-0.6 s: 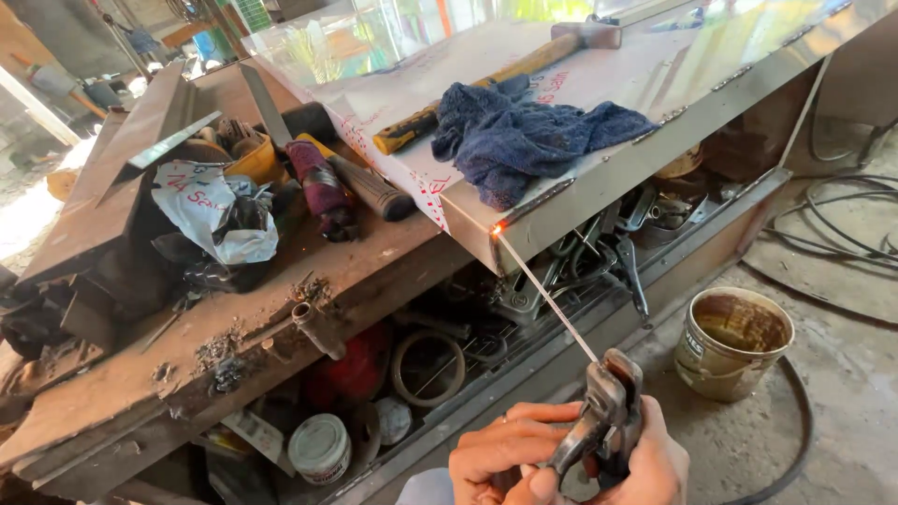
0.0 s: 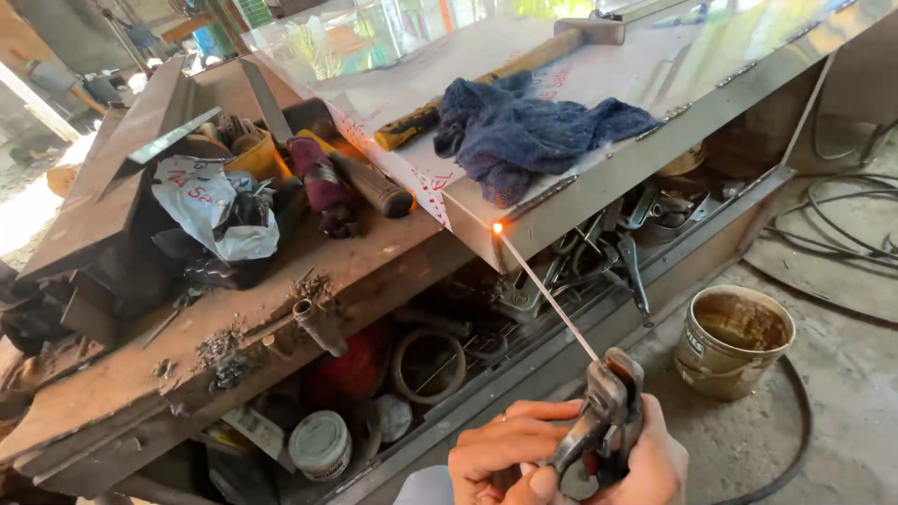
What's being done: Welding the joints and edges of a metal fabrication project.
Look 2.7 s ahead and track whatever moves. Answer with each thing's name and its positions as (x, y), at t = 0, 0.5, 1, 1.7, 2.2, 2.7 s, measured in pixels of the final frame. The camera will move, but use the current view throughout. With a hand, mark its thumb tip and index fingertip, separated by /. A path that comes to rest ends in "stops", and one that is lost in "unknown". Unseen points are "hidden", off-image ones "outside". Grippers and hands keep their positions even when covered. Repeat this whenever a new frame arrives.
black electrode holder with welding rod: (609, 414) (614, 421) (795, 378) (775, 379) (776, 384) (773, 388)
dark blue rag: (528, 135) (528, 135) (528, 135) (570, 169) (556, 175) (555, 179)
left hand: (551, 471)/(568, 447) (559, 476)/(572, 450) (462, 155)/(465, 128) (564, 179)/(562, 153) (556, 226)/(560, 165) (558, 227)/(538, 131)
right hand: (542, 464)/(608, 383) (594, 440)/(624, 379) (691, 410)/(743, 389) (680, 412)/(728, 392) (683, 420)/(730, 394) (684, 424)/(731, 395)

